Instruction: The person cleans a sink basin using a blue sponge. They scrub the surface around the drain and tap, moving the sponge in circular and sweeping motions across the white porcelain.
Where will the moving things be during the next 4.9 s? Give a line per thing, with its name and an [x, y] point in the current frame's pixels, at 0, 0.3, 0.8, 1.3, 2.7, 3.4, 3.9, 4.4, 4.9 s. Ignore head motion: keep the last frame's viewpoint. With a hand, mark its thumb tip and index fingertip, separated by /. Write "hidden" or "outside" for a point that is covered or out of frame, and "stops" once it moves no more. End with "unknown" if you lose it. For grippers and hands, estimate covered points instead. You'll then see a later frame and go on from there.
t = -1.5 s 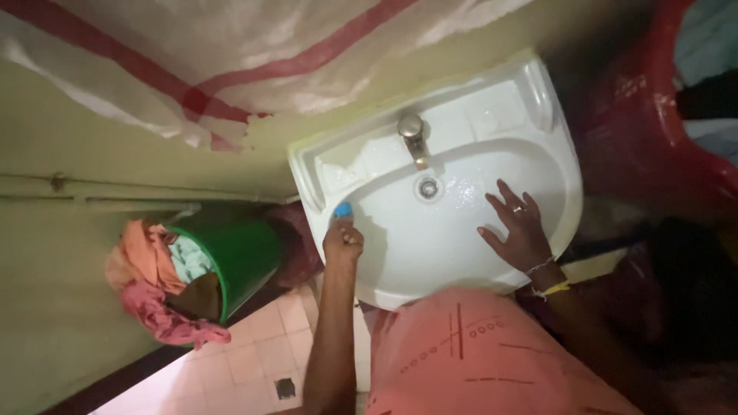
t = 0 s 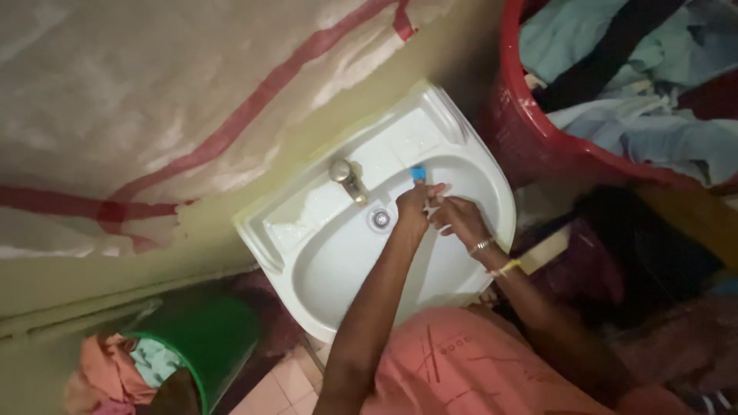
blue-headed scrubbing brush: [419, 176] [420, 176] [417, 178] [406, 182] [418, 173] [383, 190] [377, 196] [351, 213] [325, 231]
left hand: [421, 181]/[434, 188] [428, 183]/[434, 187] [411, 195]/[423, 198] [360, 199]/[346, 169] [347, 188]/[339, 166] [350, 192]/[341, 173] [343, 187]/[337, 166] [353, 197]/[343, 166] [353, 194]/[340, 164]
right hand: [443, 201]/[433, 209] [431, 191]/[424, 191] [428, 191]/[428, 196] [414, 194]/[414, 197] [441, 170]/[428, 173] [398, 189]/[394, 196] [394, 197]/[385, 200] [375, 212]/[369, 215] [356, 228]/[346, 224]

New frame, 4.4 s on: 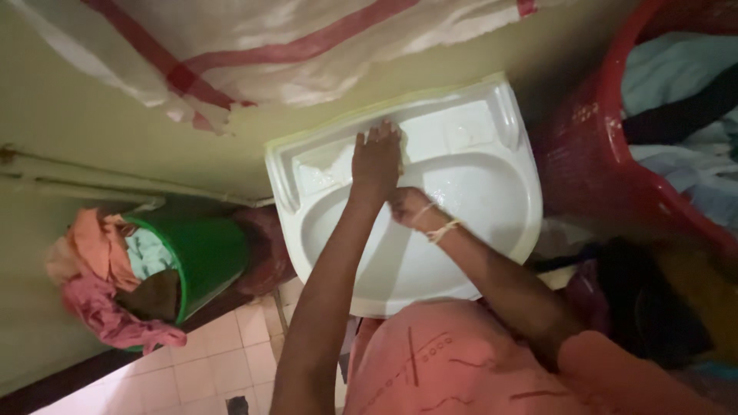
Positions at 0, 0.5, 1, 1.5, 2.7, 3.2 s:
blue-headed scrubbing brush: [376, 184] [345, 193] [459, 163] [482, 166] [421, 228] [401, 262]
left hand: [392, 166]/[392, 131] [393, 162]/[392, 128] [396, 164]/[391, 127] [392, 153]/[394, 129] [303, 271]/[292, 251] [310, 263]/[299, 243]
right hand: [401, 190]/[395, 190] [375, 199]/[366, 193] [457, 179]/[454, 180] [485, 174]/[470, 171] [439, 232]/[427, 228] [422, 262]/[413, 262]

